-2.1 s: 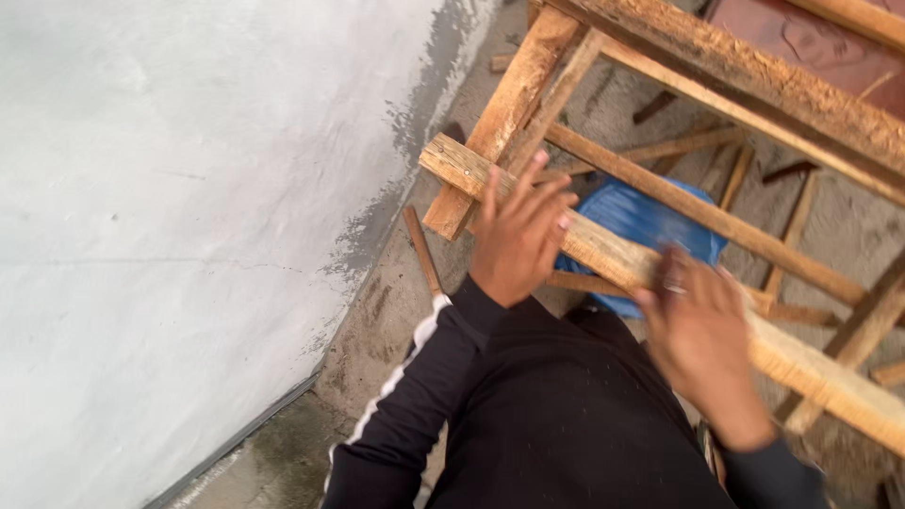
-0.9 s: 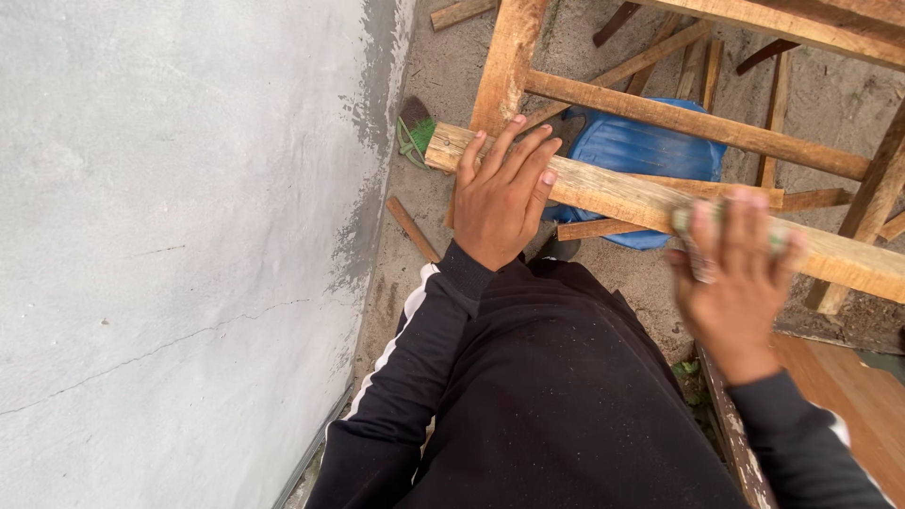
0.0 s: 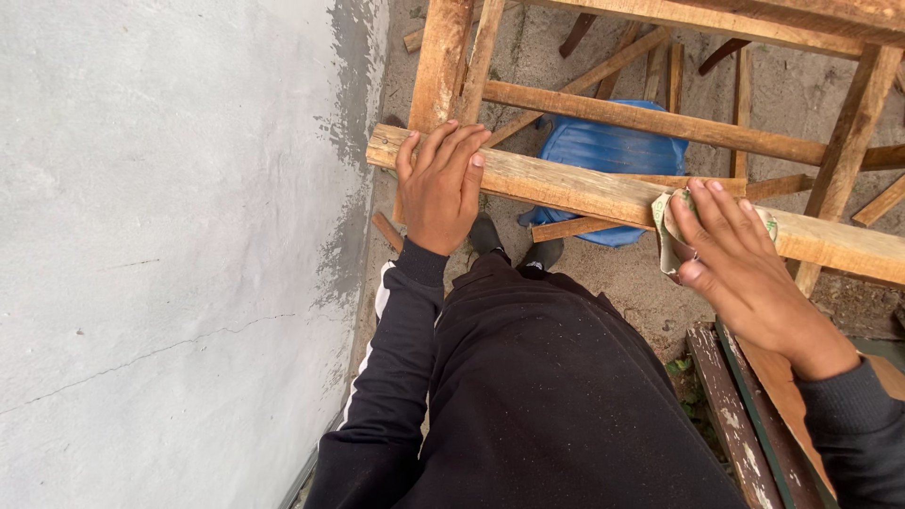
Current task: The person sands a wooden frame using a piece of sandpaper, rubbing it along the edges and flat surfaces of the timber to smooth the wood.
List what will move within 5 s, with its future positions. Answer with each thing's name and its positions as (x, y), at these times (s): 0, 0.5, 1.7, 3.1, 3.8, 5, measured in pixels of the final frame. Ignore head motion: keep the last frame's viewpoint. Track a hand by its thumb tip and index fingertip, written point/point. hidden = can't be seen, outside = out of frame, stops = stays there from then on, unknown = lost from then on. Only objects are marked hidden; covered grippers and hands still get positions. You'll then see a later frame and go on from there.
folded sheet of sandpaper: (700, 226) (695, 223) (574, 208) (405, 144) (427, 141) (544, 168)
left hand: (477, 154)/(484, 133) (477, 150)/(485, 131) (423, 151)/(420, 115) (371, 142)/(375, 82) (388, 135)/(386, 90) (452, 153)/(449, 113)
right hand: (678, 277)/(677, 202) (669, 255)/(687, 166) (566, 214)/(572, 134) (402, 169)/(406, 95) (363, 183)/(375, 88) (516, 199)/(528, 142)

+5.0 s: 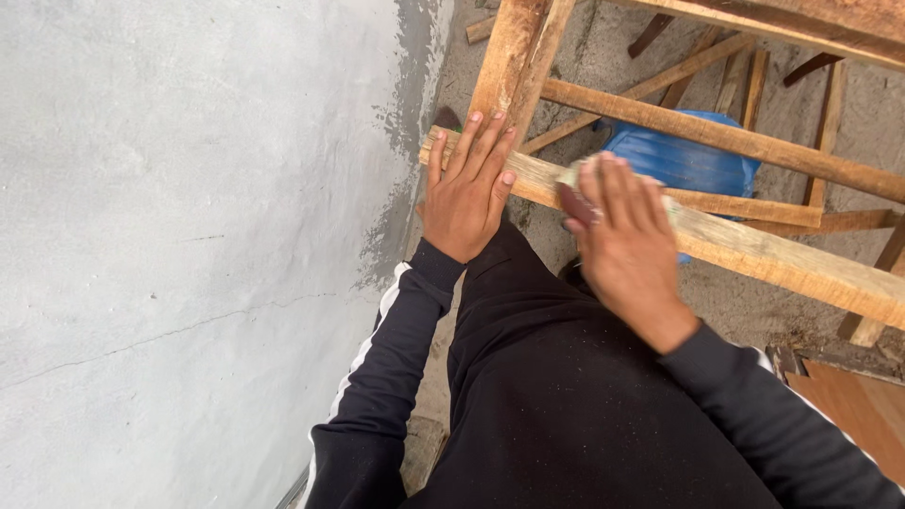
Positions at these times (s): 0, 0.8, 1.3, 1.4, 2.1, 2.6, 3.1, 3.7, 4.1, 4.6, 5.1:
folded sheet of sandpaper: (601, 195) (549, 170) (549, 185) (497, 173) (514, 170) (452, 156) (510, 162) (505, 84) (520, 45) (544, 25) outside
left hand: (508, 171)/(510, 130) (445, 136)/(468, 96) (445, 136)/(468, 97) (446, 136)/(470, 96) (473, 94)/(517, 67) (463, 99)/(508, 74) (472, 91)/(519, 71) outside outside outside outside
right hand: (567, 222)/(587, 167) (514, 174)/(547, 140) (503, 180)/(535, 158) (465, 181)/(491, 157) (472, 150)/(509, 135) (410, 151)/(445, 137) (471, 146)/(508, 138) (501, 31)/(516, 61) outside/(544, 31) (535, 4)/(567, 33) outside

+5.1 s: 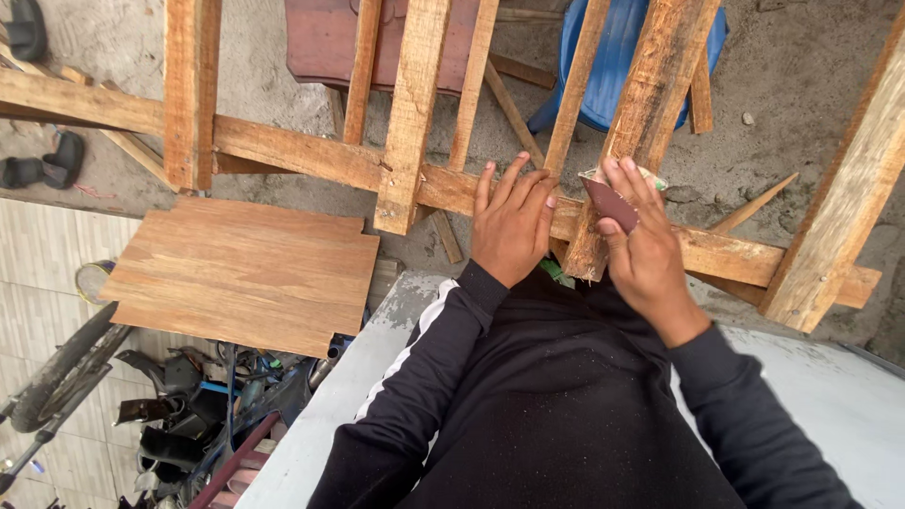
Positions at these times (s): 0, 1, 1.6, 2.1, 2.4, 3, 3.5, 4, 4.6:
folded sheet of sandpaper: (619, 195) (606, 179) (619, 135) (597, 180) (601, 164) (595, 175) (627, 125) (594, 221) (609, 175)
left hand: (549, 199)/(551, 181) (551, 197)/(551, 175) (549, 194)/(549, 173) (534, 206)/(540, 196) (527, 199)/(536, 168) (528, 205)/(540, 166) (583, 228)/(551, 190) (541, 271)/(524, 197) (562, 279)/(524, 203)
right hand: (602, 225)/(605, 176) (580, 198)/(600, 206) (585, 167)/(592, 164) (577, 198)/(587, 203) (591, 189)/(590, 196) (587, 203)/(580, 198) (603, 146)/(602, 154) (585, 245)/(587, 250) (604, 172)/(597, 179)

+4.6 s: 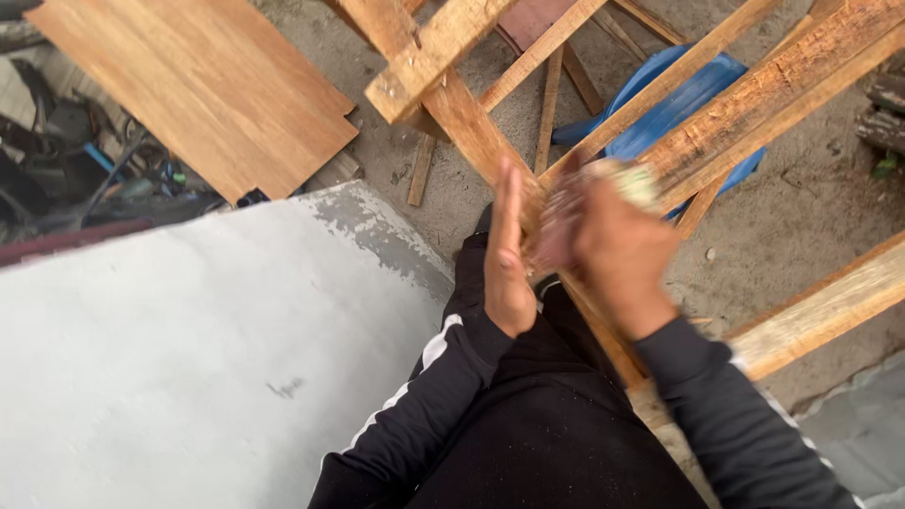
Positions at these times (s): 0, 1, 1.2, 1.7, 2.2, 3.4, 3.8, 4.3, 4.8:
folded sheet of sandpaper: (597, 201) (599, 187) (610, 175) (622, 166) (708, 113) (763, 81) (736, 72) (743, 62) (756, 51)
left hand: (499, 255)/(512, 168) (530, 231)/(506, 183) (533, 219)/(511, 177) (524, 220)/(510, 185) (591, 201)/(544, 167) (668, 145)/(623, 118) (673, 145)/(624, 125) (669, 141)/(638, 126) (672, 135)/(648, 120)
right hand: (595, 195)/(585, 198) (573, 245)/(563, 201) (571, 227)/(556, 181) (600, 214)/(592, 187) (693, 174)/(665, 137) (717, 153)/(691, 103) (698, 148)/(664, 99) (709, 143)/(670, 99) (738, 131)/(677, 88)

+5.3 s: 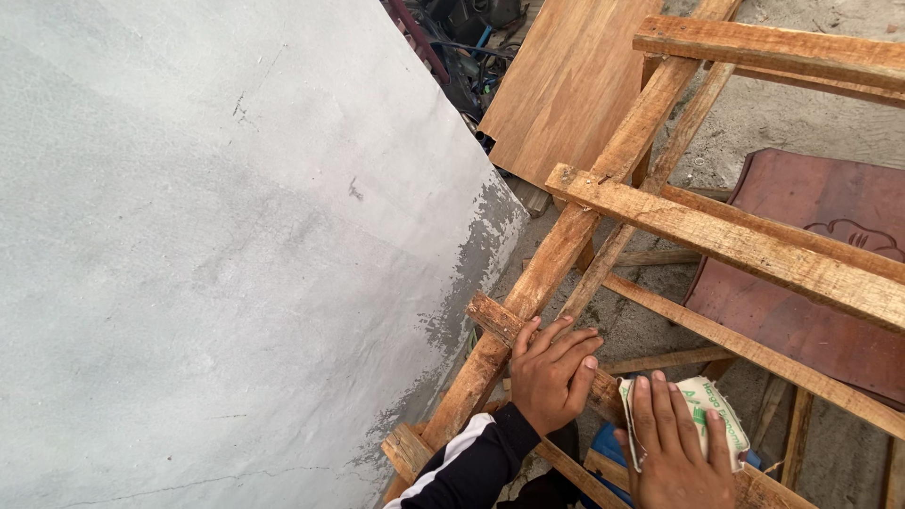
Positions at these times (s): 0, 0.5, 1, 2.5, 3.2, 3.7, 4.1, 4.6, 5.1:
folded sheet of sandpaper: (683, 418) (671, 414) (662, 407) (635, 395) (576, 358) (575, 356) (570, 350) (569, 356) (601, 375)
left hand: (589, 356)/(599, 342) (588, 359)/(596, 343) (583, 365)/(595, 342) (541, 338)/(552, 318) (516, 326)/(538, 293) (505, 326)/(529, 281) (510, 325)/(530, 284) (501, 319)/(528, 279) (513, 325)/(541, 289)
right hand: (622, 434)/(640, 381) (610, 427)/(628, 374) (596, 415)/(616, 363) (580, 395)/(612, 356) (524, 365)/(548, 325) (536, 378)/(541, 331) (531, 376)/(538, 324) (540, 384)/(534, 337) (564, 391)/(576, 346)

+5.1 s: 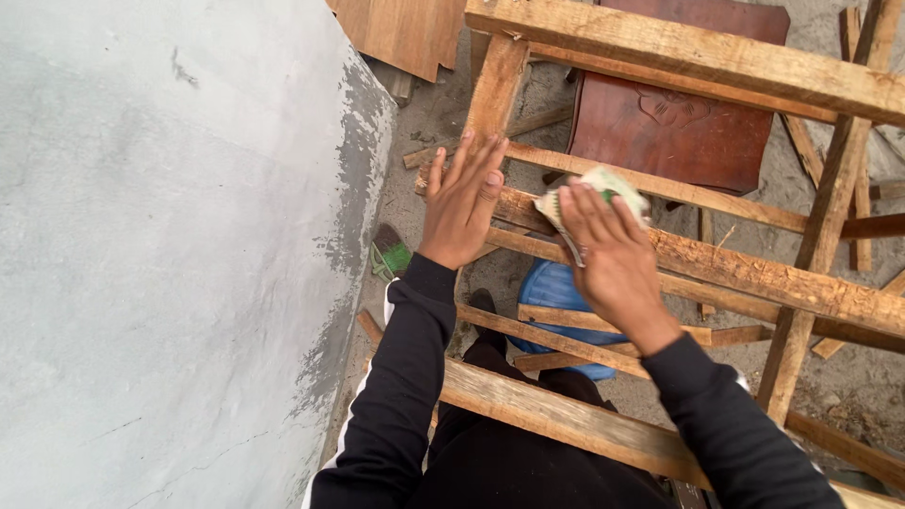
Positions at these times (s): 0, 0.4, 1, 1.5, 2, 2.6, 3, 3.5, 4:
folded sheet of sandpaper: (594, 205) (584, 203) (623, 214) (573, 203) (642, 223) (721, 241) (744, 244) (691, 234) (680, 241)
left hand: (496, 180)/(504, 140) (515, 180)/(514, 141) (540, 200)/(533, 155) (527, 193)/(528, 143) (536, 202)/(540, 167) (573, 212)/(572, 171) (589, 200)/(585, 165) (589, 204)/(583, 184) (584, 206)/(582, 192)
right hand: (557, 236)/(563, 185) (560, 233)/(548, 183) (592, 240)/(585, 195) (530, 223)/(530, 175) (586, 228)/(606, 191) (668, 248)/(681, 218) (706, 261)/(715, 228) (655, 260)/(661, 222) (621, 251)/(639, 211)

